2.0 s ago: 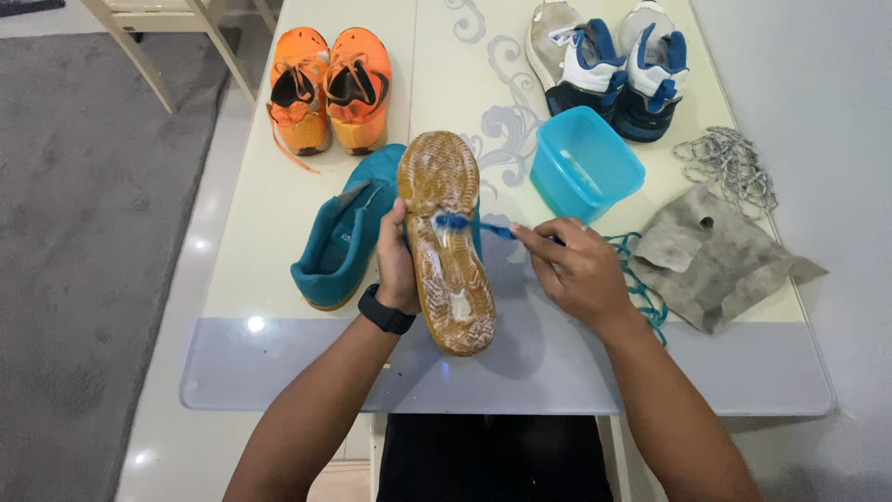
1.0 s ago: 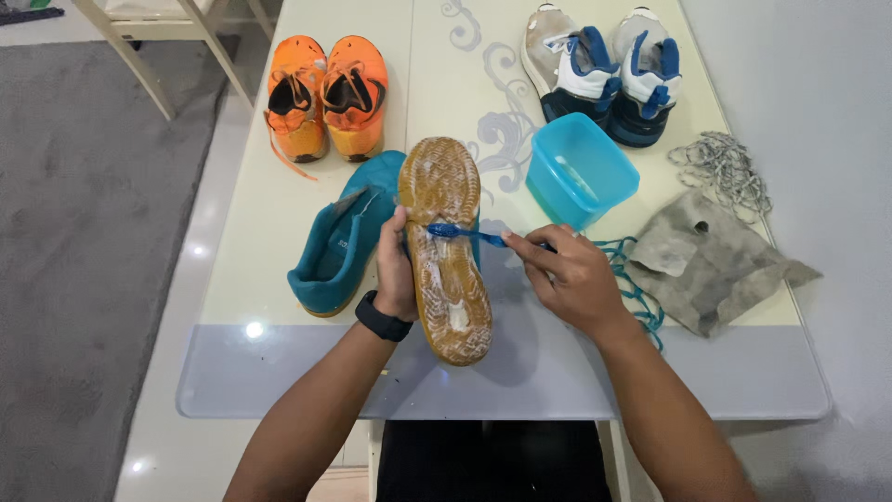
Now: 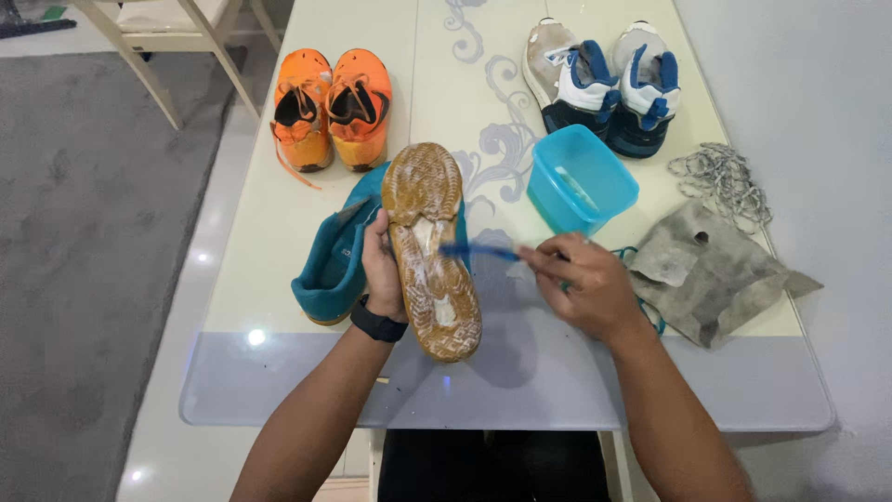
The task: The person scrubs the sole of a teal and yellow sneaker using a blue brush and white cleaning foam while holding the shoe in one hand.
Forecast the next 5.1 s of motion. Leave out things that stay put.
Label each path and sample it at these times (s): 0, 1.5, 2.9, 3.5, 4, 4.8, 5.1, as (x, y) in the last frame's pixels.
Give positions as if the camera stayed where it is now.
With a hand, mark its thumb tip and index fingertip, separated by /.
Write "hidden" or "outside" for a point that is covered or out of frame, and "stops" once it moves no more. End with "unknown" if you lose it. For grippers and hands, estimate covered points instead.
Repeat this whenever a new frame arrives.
teal sneaker with yellow sole: (431, 252) (428, 260) (413, 253) stops
blue toothbrush: (502, 252) (504, 250) (476, 260) (471, 268) (475, 300) (476, 308) (474, 311)
left hand: (387, 213)/(422, 202) (405, 212)/(423, 201) (370, 224)/(389, 207) stops
right hand: (537, 272)/(521, 266) (536, 263)/(520, 258) (502, 285)/(485, 264) (495, 293)/(480, 269) (505, 310)/(489, 295) (504, 307)/(486, 308) (499, 304)/(485, 305)

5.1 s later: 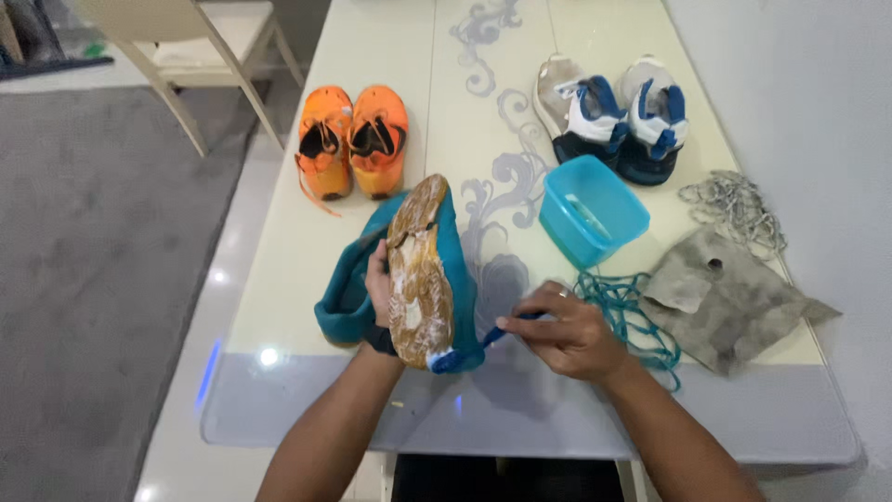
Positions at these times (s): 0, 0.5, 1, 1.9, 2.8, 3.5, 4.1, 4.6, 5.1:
teal sneaker with yellow sole: (428, 275) (431, 279) (437, 281) (447, 283) (456, 287) (469, 292) (475, 299) stops
blue toothbrush: (489, 339) (498, 325) (503, 318) (524, 287) (512, 276) (501, 290) (507, 275) stops
left hand: (386, 248)/(413, 237) (392, 250)/(419, 234) (399, 250)/(421, 237) (403, 246)/(439, 237) (425, 248)/(448, 239) (447, 246)/(461, 238) (444, 253)/(487, 265) (443, 259)/(480, 271) (462, 246)/(467, 243)
right hand: (514, 332)/(500, 333) (525, 322)/(508, 321) (533, 319)/(519, 317) (564, 295)/(544, 291) (550, 294)/(527, 282) (544, 301)/(518, 294) (553, 290)/(522, 279) (557, 294)/(525, 282) (562, 292)/(528, 279)

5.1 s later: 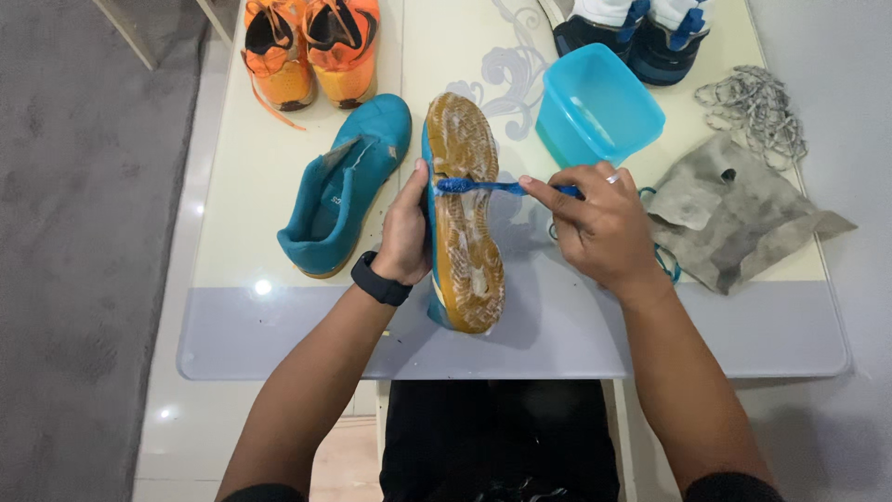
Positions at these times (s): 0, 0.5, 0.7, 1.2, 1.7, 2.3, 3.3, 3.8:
teal sneaker with yellow sole: (461, 213) (456, 210) (453, 213) (448, 208) (441, 209) (432, 184) (463, 200) (454, 201)
blue toothbrush: (505, 187) (500, 208) (494, 227) (496, 237) (505, 204) (543, 155) (515, 180) (512, 177)
left hand: (444, 151)/(452, 151) (434, 144)/(438, 144) (427, 149)/(427, 149) (417, 147)/(414, 144) (408, 131)/(404, 138) (397, 147)/(397, 135) (440, 143)/(420, 131) (417, 139)/(430, 133)
right hand: (560, 205)/(523, 191) (553, 217)/(516, 211) (545, 230)/(505, 226) (550, 234)/(506, 235) (555, 215)/(522, 206) (589, 173)/(567, 156) (559, 195)/(531, 183) (555, 198)/(533, 183)

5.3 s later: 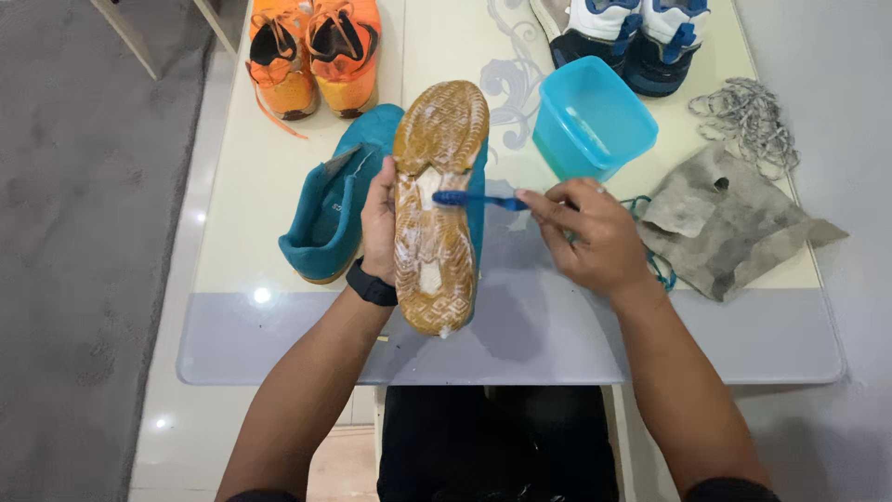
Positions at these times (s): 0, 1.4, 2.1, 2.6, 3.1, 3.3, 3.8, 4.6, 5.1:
teal sneaker with yellow sole: (439, 209) (435, 211) (440, 209) (428, 205) (417, 201) stops
blue toothbrush: (499, 201) (510, 194) (504, 205) (498, 211) (474, 242) (476, 220) (466, 252) (491, 225) (468, 273)
left hand: (395, 165)/(433, 151) (394, 168)/(425, 153) (402, 159)/(442, 150) (379, 155)/(429, 146) (368, 162)/(408, 145) (361, 156)/(407, 144) (365, 152)/(414, 143) (360, 155)/(396, 143) (358, 160)/(393, 147)
right hand: (538, 218)/(520, 206) (550, 210)/(531, 200) (546, 220)/(535, 217) (537, 225)/(517, 215) (508, 246)/(486, 233) (513, 236)/(491, 223) (496, 254)/(478, 244) (529, 234)/(510, 227) (499, 264)/(482, 264)

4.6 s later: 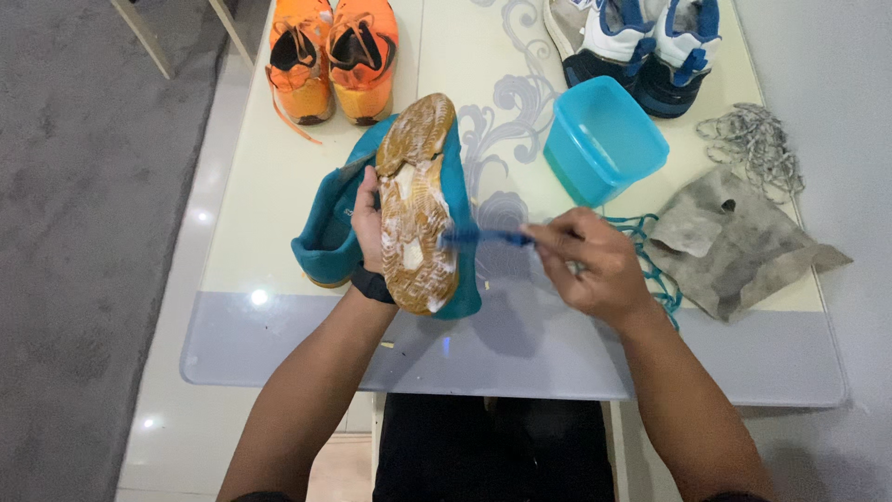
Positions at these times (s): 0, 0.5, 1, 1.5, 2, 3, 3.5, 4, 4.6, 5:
teal sneaker with yellow sole: (425, 208) (425, 208) (427, 211) (425, 209) (434, 213) (440, 212) (444, 205) (456, 210) (457, 201) (445, 200)
blue toothbrush: (505, 237) (480, 283) (487, 261) (508, 225) (526, 280) (551, 276) (544, 287) (518, 195) (504, 187) (494, 225)
left hand: (378, 163)/(413, 153) (375, 168)/(410, 157) (379, 172)/(415, 158) (373, 170)/(416, 157) (385, 173)/(426, 164) (379, 190)/(421, 168) (377, 196)/(470, 177) (407, 176)/(473, 170) (417, 171)/(473, 173) (403, 164)/(457, 163)
right hand: (542, 248)/(524, 240) (511, 275)/(495, 275) (516, 262)/(500, 256) (544, 241)/(525, 228) (560, 294)/(540, 276) (484, 328)/(526, 272) (487, 329)/(521, 281) (554, 230)/(533, 203) (542, 211)/(528, 210) (532, 236)/(508, 230)

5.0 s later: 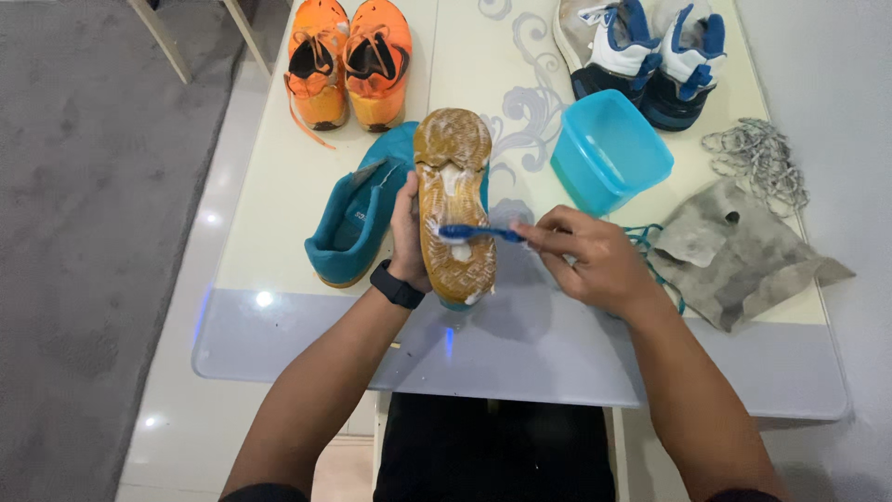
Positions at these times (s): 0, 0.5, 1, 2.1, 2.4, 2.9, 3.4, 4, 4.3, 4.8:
teal sneaker with yellow sole: (454, 208) (452, 209) (444, 205) (438, 207) (435, 205) (436, 205) (443, 207) (451, 208) (455, 209) (463, 210)
blue toothbrush: (502, 233) (516, 218) (520, 210) (507, 256) (508, 260) (511, 260) (508, 265) (512, 247) (512, 246) (519, 222)
left hand: (414, 173)/(466, 173) (412, 172)/(462, 171) (405, 179)/(447, 174) (405, 186)/(443, 171) (399, 187)/(434, 173) (396, 186)/(434, 171) (407, 188)/(445, 177) (417, 189)/(453, 182) (422, 186)/(464, 180) (432, 190)/(466, 183)
right hand: (539, 244)/(516, 238) (554, 235)/(531, 227) (556, 228)/(533, 219) (543, 258)/(522, 251) (549, 250)/(521, 252) (556, 253)/(521, 255) (546, 268)/(519, 261) (541, 249)/(525, 248) (541, 251)/(522, 249) (550, 234)/(531, 229)

